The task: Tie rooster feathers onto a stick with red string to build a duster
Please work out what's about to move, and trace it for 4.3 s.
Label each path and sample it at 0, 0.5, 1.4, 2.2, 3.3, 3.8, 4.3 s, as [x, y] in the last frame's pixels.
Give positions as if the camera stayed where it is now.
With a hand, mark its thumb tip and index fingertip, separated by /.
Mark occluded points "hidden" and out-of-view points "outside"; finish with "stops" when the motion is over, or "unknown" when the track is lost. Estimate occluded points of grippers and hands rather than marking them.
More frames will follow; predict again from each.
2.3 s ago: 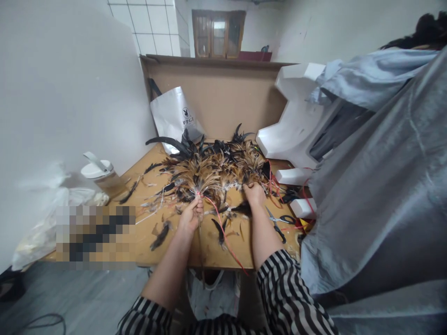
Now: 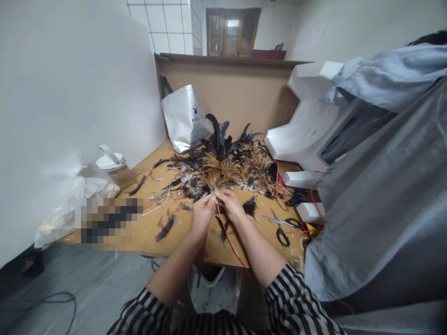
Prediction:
feather duster on a wooden stick: [215, 179] [210, 176] [211, 187] [174, 239] [188, 180] [156, 190] [158, 194]
red string: [228, 235] [226, 235] [244, 249] [273, 246] [224, 243] [198, 252] [189, 250]
loose black feather: [222, 229] [222, 229] [222, 229] [222, 229] [222, 229] [221, 242] hidden
right hand: [215, 193]/[219, 195] [209, 198]/[208, 200] [210, 204]/[207, 208] [237, 195]/[236, 197] [221, 219]/[215, 230] [220, 239]/[220, 234] unknown

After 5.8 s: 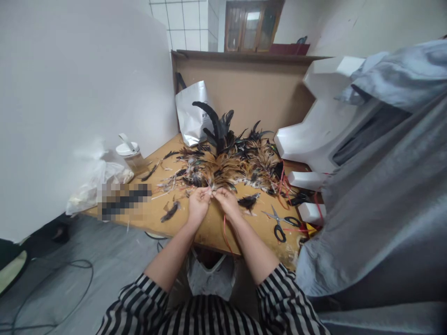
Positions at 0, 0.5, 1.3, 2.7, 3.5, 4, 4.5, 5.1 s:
red string: [225, 232] [223, 233] [229, 227] [233, 223] stops
tuft of brown and black feathers: hidden hidden hidden [255, 175] [245, 171] [220, 175] [227, 172] [218, 178]
left hand: [212, 191]/[210, 191] [211, 192]/[213, 189] [219, 193]/[219, 190] [212, 188]/[212, 184] [213, 188]/[213, 185] [215, 189]/[216, 188] stops
right hand: [213, 193]/[213, 196] [214, 191]/[215, 195] [219, 190]/[220, 192] [250, 178]/[252, 180] [244, 177]/[247, 181] [217, 186]/[218, 187] [224, 180]/[231, 188] [217, 185]/[219, 188]

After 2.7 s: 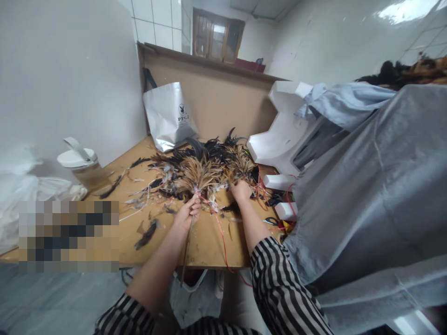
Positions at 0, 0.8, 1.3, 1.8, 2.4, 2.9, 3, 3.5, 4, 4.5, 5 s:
feather duster on a wooden stick: [199, 178] [198, 178] [197, 182] [198, 181] [200, 183] [200, 181] [199, 180] [200, 180] [206, 181] [206, 208] [183, 221]
red string: [222, 234] [223, 235] [223, 233] [223, 234] [224, 234] [221, 232] [219, 231] [216, 238] [218, 244] [238, 243] [232, 231]
tuft of brown and black feathers: [237, 181] [231, 178] [205, 185] [213, 181] [203, 187] [201, 186] [198, 186] hidden hidden hidden hidden
left hand: [197, 198]/[196, 195] [197, 198]/[198, 195] [200, 200]/[201, 198] [200, 199]/[201, 197] [201, 199]/[202, 199] [202, 199]/[202, 201] [200, 198]/[200, 201] [200, 197]/[200, 201] [196, 206]/[198, 201] [184, 218]/[188, 208] [146, 215]/[151, 214]
right hand: [232, 184]/[234, 186] [231, 185]/[234, 188] [203, 196]/[203, 197] [211, 189]/[218, 197] [203, 195]/[205, 198] [201, 194]/[204, 197] [201, 195]/[202, 198] [201, 201]/[200, 205] [201, 204]/[198, 209] [197, 194]/[195, 198] [198, 191]/[198, 192]

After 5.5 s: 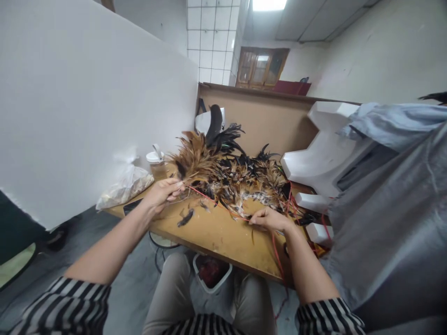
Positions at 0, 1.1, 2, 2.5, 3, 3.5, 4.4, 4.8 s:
feather duster on a wooden stick: [194, 165] [231, 180] [243, 180] [238, 180] [227, 178] [223, 178] [223, 179] [228, 179]
red string: [243, 218] [236, 241] [238, 236] [237, 234] [248, 234] [235, 231] [236, 226] [238, 233]
tuft of brown feathers with white down: hidden hidden hidden hidden hidden [251, 194] [241, 187] [229, 188]
left hand: [184, 185]/[183, 188] [227, 194]/[224, 193] [233, 197]/[235, 191] [237, 194]/[236, 196] [224, 194]/[224, 193] [221, 195]/[222, 193] [223, 193]/[223, 194] [226, 195]/[228, 195]
right hand: [252, 221]/[251, 225] [228, 201]/[224, 201] [235, 195]/[233, 197] [236, 195]/[234, 197] [241, 198]/[239, 203] [249, 196]/[249, 199] [235, 192]/[238, 193] [227, 196]/[227, 197]

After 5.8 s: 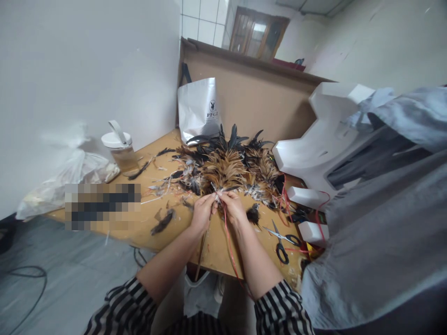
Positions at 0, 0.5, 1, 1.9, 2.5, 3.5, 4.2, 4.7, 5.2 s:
feather duster on a wooden stick: [221, 175] [222, 175] [223, 174] [239, 178] [233, 177] [226, 175] [210, 168] [209, 169] [213, 169]
red string: [227, 237] [228, 237] [232, 240] [231, 245] [233, 246] [237, 246] [224, 241] [221, 240] [224, 230]
tuft of brown feathers with grey down: hidden hidden hidden hidden hidden hidden [241, 186] [238, 186] [218, 179]
right hand: [219, 192]/[221, 196] [218, 193]/[222, 195] [219, 195]/[223, 200] [227, 193]/[226, 198] [224, 198]/[222, 199] [223, 198]/[220, 201] [236, 191]/[235, 193] [237, 186]/[241, 190] [217, 184]/[222, 187]

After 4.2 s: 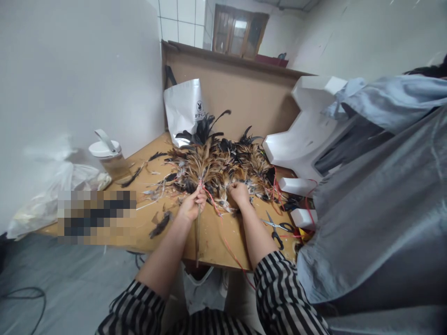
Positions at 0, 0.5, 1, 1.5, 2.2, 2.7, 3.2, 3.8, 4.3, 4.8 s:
feather duster on a wooden stick: [202, 167] [202, 169] [205, 168] [206, 170] [207, 170] [208, 170] [202, 169] [221, 201] [220, 227] [189, 196]
red string: [221, 236] [219, 235] [221, 225] [220, 227] [217, 230] [217, 229] [219, 235] [247, 259] [252, 261] hidden
tuft of brown feathers with grey down: [235, 182] [230, 183] [210, 177] [205, 182] [206, 182] hidden hidden hidden hidden hidden
left hand: [200, 189]/[202, 187] [200, 189]/[202, 187] [203, 190]/[204, 188] [205, 192]/[205, 190] [205, 193]/[206, 190] [206, 190]/[208, 194] [196, 191]/[197, 191] [193, 220]/[204, 210] unknown
right hand: [230, 187]/[229, 190] [230, 182]/[234, 186] [210, 182]/[215, 185] [204, 186]/[206, 190] [206, 186]/[208, 189] [206, 187]/[208, 190] [202, 196]/[201, 198] [206, 204]/[206, 206] [198, 209]/[200, 206] unknown

